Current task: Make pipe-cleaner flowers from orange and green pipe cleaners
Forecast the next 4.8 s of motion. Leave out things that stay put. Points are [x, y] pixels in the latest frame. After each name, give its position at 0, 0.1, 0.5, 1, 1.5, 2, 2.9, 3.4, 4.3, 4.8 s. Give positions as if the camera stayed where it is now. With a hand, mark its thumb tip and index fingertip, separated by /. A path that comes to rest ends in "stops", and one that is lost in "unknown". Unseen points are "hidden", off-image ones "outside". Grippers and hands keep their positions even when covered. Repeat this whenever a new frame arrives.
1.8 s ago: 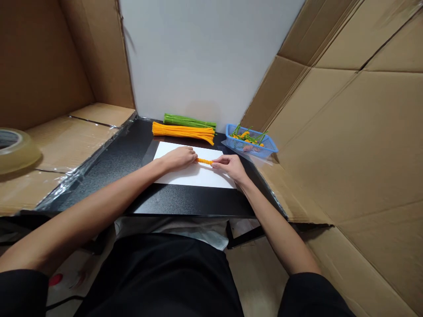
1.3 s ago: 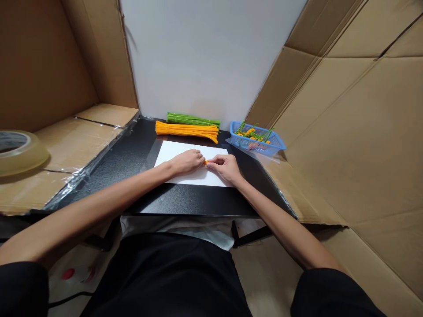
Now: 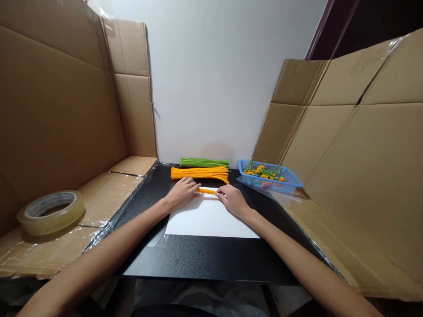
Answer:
coiled orange pipe cleaner: [207, 191] [209, 192] [203, 191] [197, 190] [191, 190] [183, 195] [205, 199] stops
thin wooden stick: hidden hidden hidden [220, 200] [252, 192] [256, 195] stops
left hand: [200, 194]/[200, 187] [204, 198]/[209, 185] [208, 202]/[206, 200] [205, 197]/[204, 196] [195, 192]/[193, 187] [178, 170]/[182, 184] [198, 200]/[199, 199] [203, 202]/[205, 202] [203, 203]/[204, 202] [186, 167]/[186, 168]
right hand: [217, 194]/[217, 196] [216, 194]/[214, 197] [213, 197]/[214, 207] [220, 198]/[226, 205] [258, 196]/[266, 201] [260, 192]/[264, 195] [212, 202]/[208, 196] [210, 203]/[209, 204] [208, 203]/[206, 204] [210, 203]/[210, 207]

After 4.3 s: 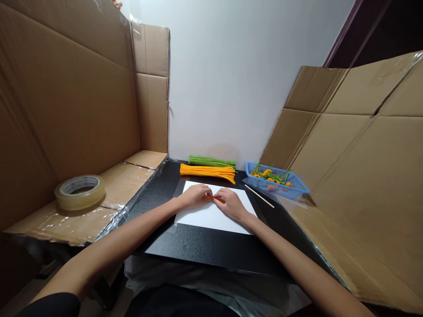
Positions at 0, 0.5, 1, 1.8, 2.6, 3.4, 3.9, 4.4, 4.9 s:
coiled orange pipe cleaner: [214, 198] [212, 196] [211, 200] [217, 205] [217, 205] [217, 205] [215, 196] [208, 189] [208, 190]
green pipe cleaner: hidden hidden hidden hidden [209, 156] [260, 186] [281, 187] [270, 208] [281, 226]
left hand: [209, 199]/[210, 198] [195, 164]/[194, 165] [194, 163]/[195, 162] [202, 157]/[199, 158] [195, 150]/[197, 152] [225, 191]/[222, 191] [218, 197]/[218, 196] [210, 190]/[210, 188] [210, 190]/[208, 190]
right hand: [214, 199]/[212, 200] [216, 199]/[216, 203] [216, 196]/[216, 196] [217, 164]/[215, 164] [218, 167]/[213, 161] [224, 185]/[218, 187] [236, 181]/[238, 180] [224, 198]/[224, 198] [229, 198]/[231, 190]

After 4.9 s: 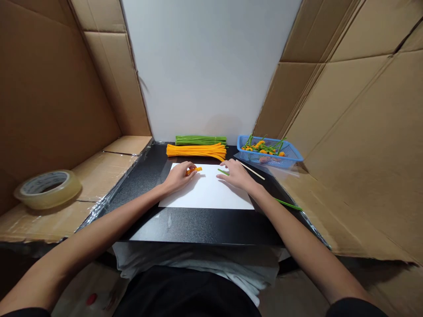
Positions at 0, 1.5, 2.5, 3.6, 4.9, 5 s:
coiled orange pipe cleaner: [195, 171] [200, 173] [203, 176] [205, 171] stops
green pipe cleaner: [270, 197] [246, 182] [244, 183] [253, 184] [258, 181] [258, 181]
left hand: [196, 171]/[195, 170] [202, 174]/[202, 173] [202, 176]/[205, 177] [198, 174]/[201, 172] [194, 173]/[198, 171] [195, 174]/[198, 173]
right hand: [217, 176]/[220, 168] [209, 174]/[209, 171] [209, 177]/[208, 181] [214, 175]/[213, 180] [218, 172]/[215, 173] [217, 173]/[214, 175]

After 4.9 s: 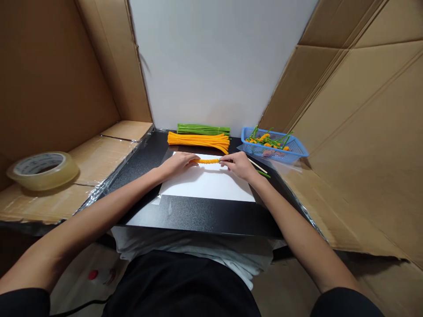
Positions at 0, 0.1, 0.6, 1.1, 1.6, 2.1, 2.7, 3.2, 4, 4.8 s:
coiled orange pipe cleaner: [208, 162] [208, 163] [207, 164] [209, 160] [207, 162] [209, 161] [206, 166] [204, 167] [206, 156] [197, 154]
green pipe cleaner: [262, 173] [262, 174] [262, 180] [267, 182] [267, 184] [268, 185] [262, 188] [255, 181] [221, 161] [213, 165]
left hand: [196, 162]/[199, 160] [197, 164]/[200, 162] [195, 164]/[199, 162] [197, 163]/[199, 162] [196, 161]/[198, 161] [198, 166]/[199, 166] [201, 169]/[205, 168] [201, 169]/[204, 168] [190, 153]/[189, 150] [186, 140]/[183, 146]
right hand: [220, 163]/[217, 164] [219, 164]/[216, 165] [217, 164]/[215, 170] [218, 160]/[216, 163] [217, 164]/[217, 169] [219, 161]/[218, 165] [210, 168]/[209, 170] [211, 169]/[210, 172] [218, 161]/[221, 165] [214, 165]/[214, 163]

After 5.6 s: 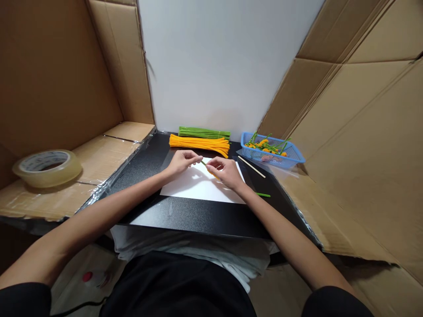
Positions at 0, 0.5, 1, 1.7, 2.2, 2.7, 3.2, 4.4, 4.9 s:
coiled orange pipe cleaner: [211, 171] [205, 159] [205, 161] [182, 149] [195, 164] [194, 171] [196, 171] [202, 160] [202, 158]
green pipe cleaner: [258, 194] [187, 152] [196, 149] [203, 159] [210, 169] [207, 175] [209, 174] stops
left hand: [205, 158]/[200, 162] [198, 150]/[197, 149] [200, 152]/[197, 154] [174, 136]/[174, 140] [198, 146]/[194, 150] [205, 154]/[203, 161] [207, 157]/[204, 166] [208, 162]/[203, 159] [207, 159]/[203, 156]
right hand: [206, 166]/[206, 168] [207, 167]/[208, 166] [205, 169]/[205, 163] [213, 164]/[214, 160] [224, 151]/[222, 152] [220, 155]/[222, 147] [220, 161]/[210, 159] [217, 159]/[218, 156] [219, 160]/[215, 161]

